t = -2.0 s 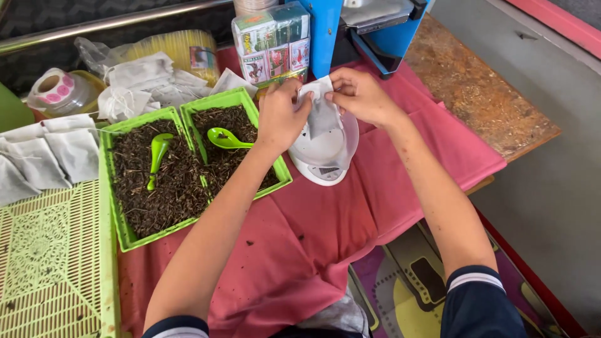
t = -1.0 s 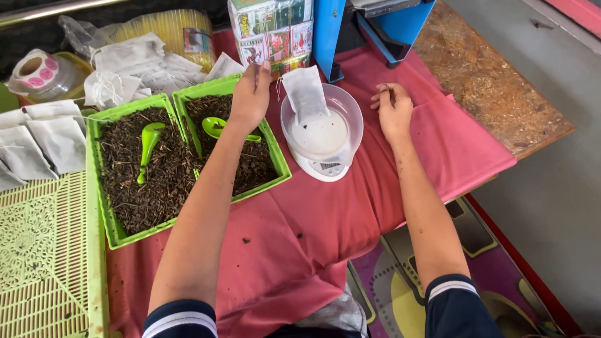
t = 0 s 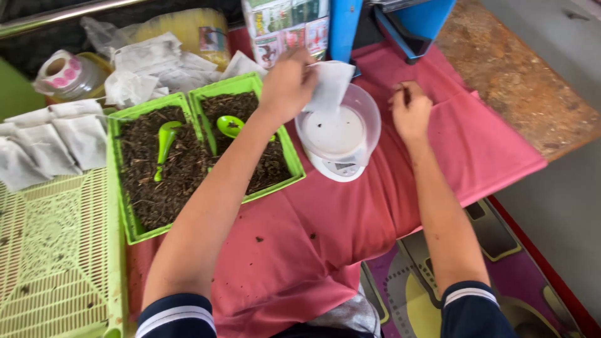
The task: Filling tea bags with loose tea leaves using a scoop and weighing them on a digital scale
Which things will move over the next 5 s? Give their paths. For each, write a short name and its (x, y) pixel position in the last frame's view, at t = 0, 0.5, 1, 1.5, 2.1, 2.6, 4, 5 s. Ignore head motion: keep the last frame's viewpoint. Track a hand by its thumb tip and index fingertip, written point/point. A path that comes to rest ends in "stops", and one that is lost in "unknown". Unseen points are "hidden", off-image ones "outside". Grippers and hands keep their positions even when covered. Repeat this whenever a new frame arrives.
white drawstring tea bag: (328, 86) (275, 93) (163, 155) (180, 133) (186, 130) (183, 132) (79, 163) (82, 159)
left hand: (311, 72)/(311, 72) (254, 58)/(251, 67) (133, 139)/(136, 135) (168, 150)/(169, 143) (180, 153)/(174, 146) (177, 152)/(176, 145) (88, 172)/(82, 169) (145, 77)/(138, 72)
right hand: (402, 92)/(396, 88) (396, 90)/(389, 72) (182, 172)/(175, 142) (196, 152)/(191, 129) (198, 144)/(196, 129) (193, 143)/(194, 133) (75, 151)/(79, 143) (166, 67)/(167, 64)

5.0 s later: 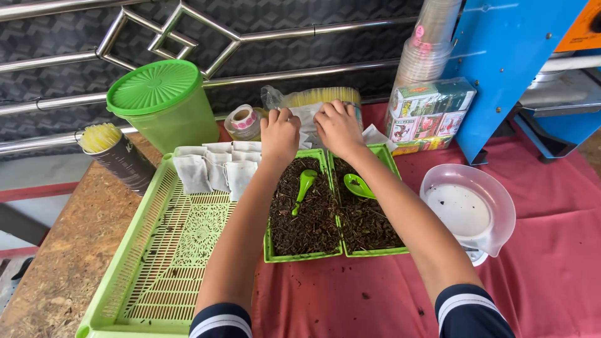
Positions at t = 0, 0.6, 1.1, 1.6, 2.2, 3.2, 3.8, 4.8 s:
white drawstring tea bag: hidden (332, 133) (341, 198) (388, 188) (362, 195) (354, 185) (354, 199) (352, 187)
left hand: (297, 130)/(294, 126) (327, 135)/(323, 127) (414, 229)/(412, 221) (404, 211)/(386, 171) (344, 192)/(347, 190) (348, 198)/(350, 201) (355, 200)/(359, 195) (337, 196)/(336, 179)
right hand: (317, 126)/(318, 124) (340, 138)/(339, 132) (367, 187)/(364, 180) (394, 184)/(392, 174) (371, 195)/(384, 166) (369, 200)/(369, 199) (370, 198)/(369, 197) (364, 203)/(364, 204)

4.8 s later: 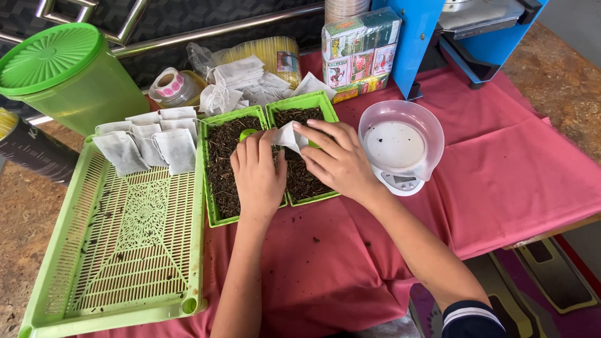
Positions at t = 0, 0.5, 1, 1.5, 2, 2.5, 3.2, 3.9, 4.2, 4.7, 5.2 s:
white drawstring tea bag: (289, 138) (292, 142) (290, 152) (285, 143) (294, 140) (278, 137) (281, 144) (278, 147) (274, 146) (276, 149) (289, 158)
green plastic scoop: (309, 139) (309, 139) (309, 139) (309, 139) (309, 139) (309, 139) (313, 144) (306, 140) (295, 151) (306, 148) (313, 122)
left hand: (277, 151)/(271, 132) (277, 156)/(278, 132) (276, 146)/(280, 141) (275, 146)/(277, 141) (278, 146)/(280, 142) (264, 144)/(267, 134) (269, 148)/(277, 139) (268, 148)/(273, 143) (263, 147)/(270, 138) (261, 146)/(268, 139) (273, 145)/(278, 140)
right hand: (302, 152)/(302, 153) (309, 158)/(310, 156) (305, 162)/(304, 161) (307, 147)/(303, 144) (310, 148)/(306, 121) (326, 144)/(319, 134) (319, 143)/(317, 133) (326, 148)/(323, 141) (316, 152)/(320, 148) (328, 130)/(322, 129) (352, 114)/(338, 118)

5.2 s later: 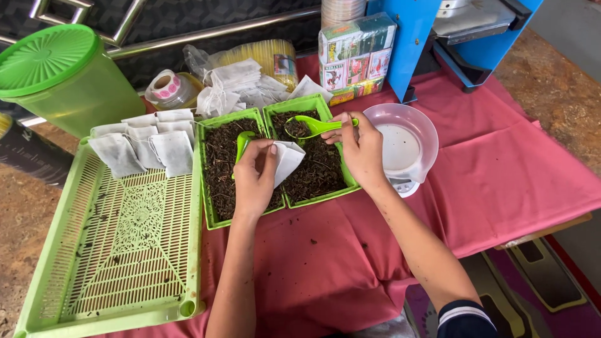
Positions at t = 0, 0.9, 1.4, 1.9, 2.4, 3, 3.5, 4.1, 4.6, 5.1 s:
white drawstring tea bag: (286, 161) (269, 154) (265, 146) (267, 149) (281, 157) (287, 159) (285, 159) (284, 159) (282, 158) (279, 156)
green plastic scoop: (315, 127) (260, 145) (305, 141) (307, 157) (302, 145) (295, 133) (288, 132) (286, 130) (280, 133) (276, 129)
left hand: (271, 148)/(276, 143) (250, 143)/(253, 136) (247, 144)/(252, 135) (247, 144)/(253, 135) (266, 147)/(271, 141) (271, 147)/(274, 140) (269, 146)/(269, 141) (267, 144)/(268, 139) (264, 144)/(266, 139) (259, 145)/(262, 139)
right hand: (348, 117)/(335, 121) (311, 150)/(301, 139) (318, 142)/(314, 138) (323, 133)/(318, 145) (345, 116)/(329, 129) (351, 115)/(332, 122) (347, 118)/(328, 120) (347, 121)/(328, 120) (343, 124)/(326, 123) (335, 129)/(321, 119)

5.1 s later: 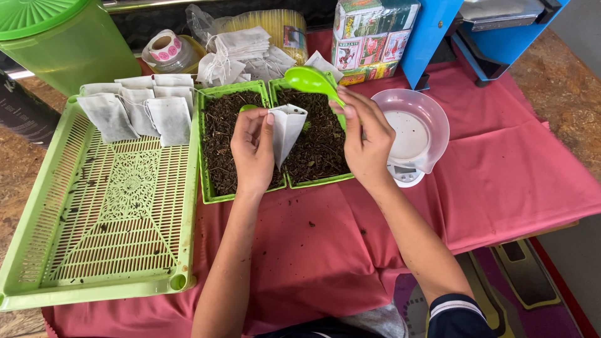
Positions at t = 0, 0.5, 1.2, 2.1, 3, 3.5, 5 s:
white drawstring tea bag: (286, 131) (273, 124) (290, 133) (291, 134) (280, 125) (293, 132) (284, 133)
green plastic scoop: (315, 83) (311, 134) (323, 99) (307, 91) (318, 126) (322, 100) (323, 102)
left hand: (266, 117)/(270, 111) (250, 113)/(252, 107) (271, 118)/(275, 112) (272, 119)/(275, 114) (259, 116)/(262, 110) (276, 121)/(278, 115) (265, 118)/(268, 113)
right hand: (352, 106)/(338, 94) (319, 119)/(319, 134) (369, 91)/(345, 98) (356, 113)/(335, 106) (348, 97)/(329, 117) (372, 90)/(345, 99) (333, 112)/(325, 104)

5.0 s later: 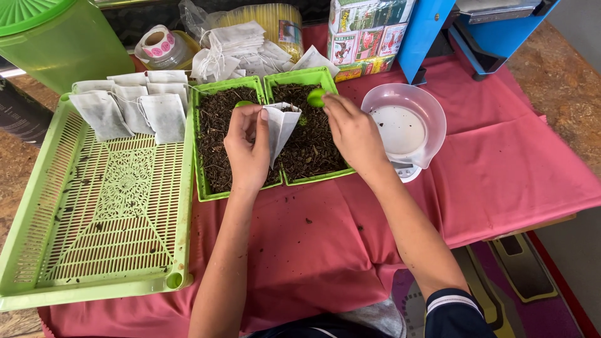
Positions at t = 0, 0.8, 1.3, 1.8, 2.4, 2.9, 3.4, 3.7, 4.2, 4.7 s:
white drawstring tea bag: (280, 130) (286, 128) (290, 131) (289, 133) (288, 129) (275, 128) (296, 125) (299, 127) (301, 122) (294, 127)
green plastic scoop: (318, 98) (328, 105) (321, 94) (314, 94) (314, 93) (309, 124) (317, 130) (317, 130) (317, 130) hidden
left hand: (260, 114)/(263, 109) (268, 114)/(270, 110) (272, 115)/(276, 112) (271, 115)/(274, 110) (270, 115)/(272, 110) (254, 111)/(256, 106) (275, 116)/(278, 111) (276, 117)/(280, 114) (279, 117)/(280, 112) (267, 114)/(271, 108)
right hand: (329, 108)/(321, 99) (364, 85)/(351, 95) (366, 88)/(353, 90) (355, 101)/(345, 98) (351, 106)/(342, 99) (305, 129)/(303, 119) (313, 117)/(310, 116) (315, 117)/(313, 117) (318, 112)/(316, 114) (315, 116)/(312, 117)

